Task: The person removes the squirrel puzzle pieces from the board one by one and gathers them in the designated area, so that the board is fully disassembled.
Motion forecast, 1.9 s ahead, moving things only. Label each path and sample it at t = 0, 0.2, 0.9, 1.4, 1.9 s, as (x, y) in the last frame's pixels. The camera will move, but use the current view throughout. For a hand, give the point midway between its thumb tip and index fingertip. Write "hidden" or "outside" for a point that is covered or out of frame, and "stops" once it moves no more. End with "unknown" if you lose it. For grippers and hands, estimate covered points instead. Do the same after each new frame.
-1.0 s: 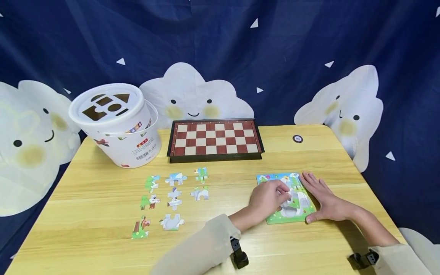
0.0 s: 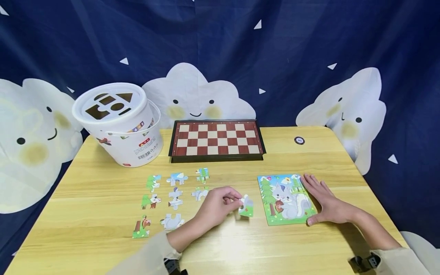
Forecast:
green and gray squirrel puzzle piece: (246, 206) (234, 209) (202, 214) stops
left hand: (242, 203) (229, 205) (196, 211) (196, 214) (194, 211)

